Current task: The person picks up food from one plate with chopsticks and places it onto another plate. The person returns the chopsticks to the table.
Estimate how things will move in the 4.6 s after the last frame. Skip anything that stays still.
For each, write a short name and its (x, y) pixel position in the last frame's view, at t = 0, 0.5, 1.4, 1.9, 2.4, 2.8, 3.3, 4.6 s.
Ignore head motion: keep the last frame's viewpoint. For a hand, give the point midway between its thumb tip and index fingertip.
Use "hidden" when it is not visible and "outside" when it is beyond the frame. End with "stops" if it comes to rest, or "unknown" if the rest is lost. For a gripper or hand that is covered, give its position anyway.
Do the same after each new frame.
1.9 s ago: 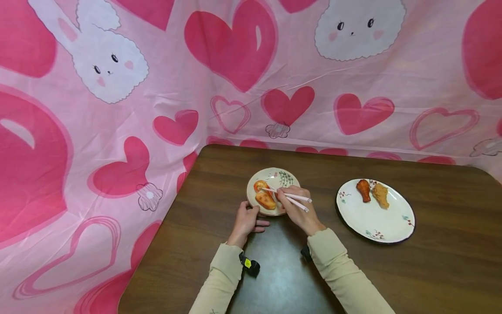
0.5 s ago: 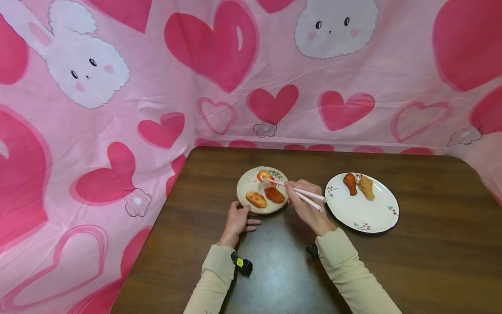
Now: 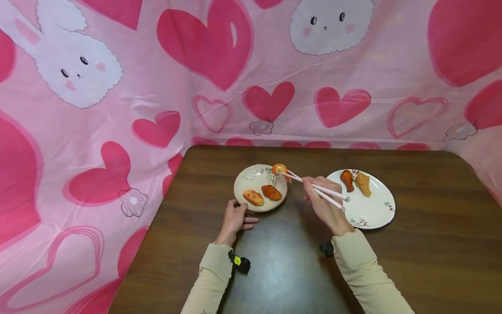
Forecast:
pair of pale pink chopsticks: (314, 186) (334, 188) (370, 196) (374, 200) (372, 205) (371, 204) (369, 204) (374, 203)
curled orange shrimp: (280, 169) (297, 168) (330, 174) (336, 179) (336, 186) stops
right hand: (304, 186) (323, 185) (360, 191) (366, 196) (365, 201) (364, 201) (361, 200) (366, 199)

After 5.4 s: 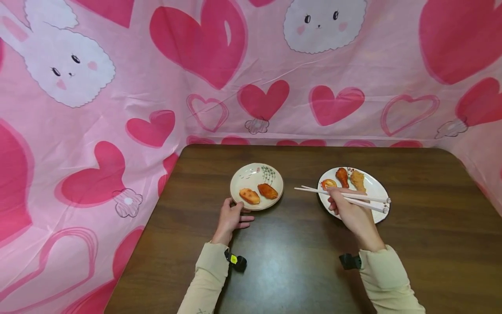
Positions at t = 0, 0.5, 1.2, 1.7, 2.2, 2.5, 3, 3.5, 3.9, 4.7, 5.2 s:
pair of pale pink chopsticks: (344, 195) (306, 192) (298, 192) (298, 192) (299, 195) (301, 197) (304, 196) (308, 195) (315, 194) (337, 194) (359, 199)
dark reddish-brown chicken wing: (267, 191) (267, 191) (267, 193) (266, 194) (263, 195) (264, 194) (265, 193) (268, 191) (271, 187) (289, 182) (308, 183)
right hand: (330, 193) (299, 189) (292, 191) (292, 191) (294, 192) (297, 193) (301, 193) (304, 192) (310, 189) (333, 189) (353, 191)

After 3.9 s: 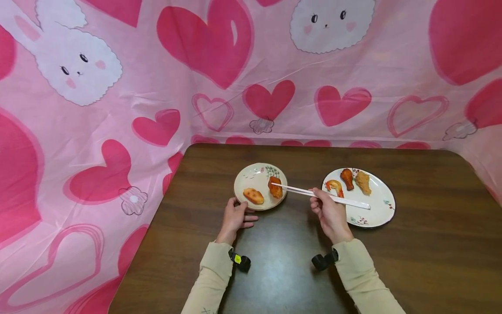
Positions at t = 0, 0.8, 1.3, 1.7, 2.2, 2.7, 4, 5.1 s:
pair of pale pink chopsticks: (319, 194) (342, 195) (364, 200) (380, 202) (401, 210) (413, 214) (409, 223) (418, 222)
dark reddish-brown chicken wing: (275, 188) (294, 183) (313, 183) (327, 183) (345, 186) (355, 189) (355, 203) (355, 202)
right hand: (315, 190) (338, 190) (359, 192) (375, 195) (394, 200) (406, 204) (403, 212) (407, 210)

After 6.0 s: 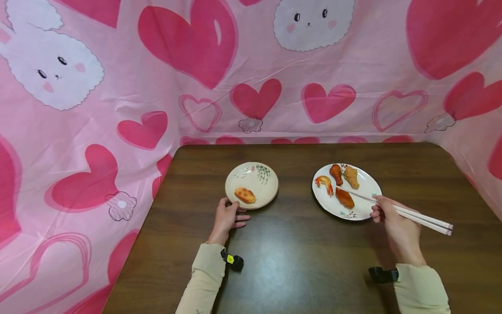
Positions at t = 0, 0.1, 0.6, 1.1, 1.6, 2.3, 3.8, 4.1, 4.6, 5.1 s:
pair of pale pink chopsticks: (392, 207) (389, 207) (336, 201) (298, 199) (286, 198) (281, 198) (278, 198) (280, 200) (282, 201) (287, 200)
right hand: (380, 198) (374, 197) (327, 196) (290, 197) (280, 196) (276, 198) (275, 199) (277, 199) (280, 200) (285, 200)

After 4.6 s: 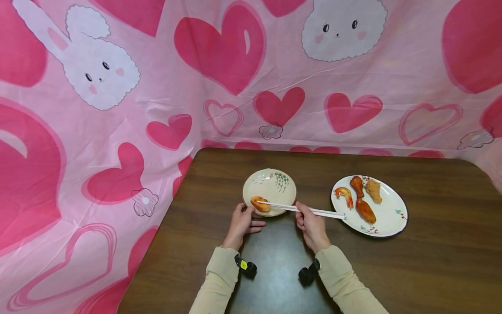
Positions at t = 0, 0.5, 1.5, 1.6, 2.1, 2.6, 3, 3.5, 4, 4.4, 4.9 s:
pair of pale pink chopsticks: (300, 209) (305, 208) (317, 204) (320, 205) (341, 205) (377, 208) (401, 212) (434, 231) (432, 253) (415, 251) (411, 247)
light golden chicken wing: (260, 204) (264, 202) (273, 193) (275, 191) (292, 188) (320, 183) (340, 184) (365, 194) (366, 221) stops
right hand: (297, 208) (303, 208) (315, 203) (318, 202) (339, 199) (373, 201) (396, 205) (430, 221) (416, 245) (402, 248) (395, 242)

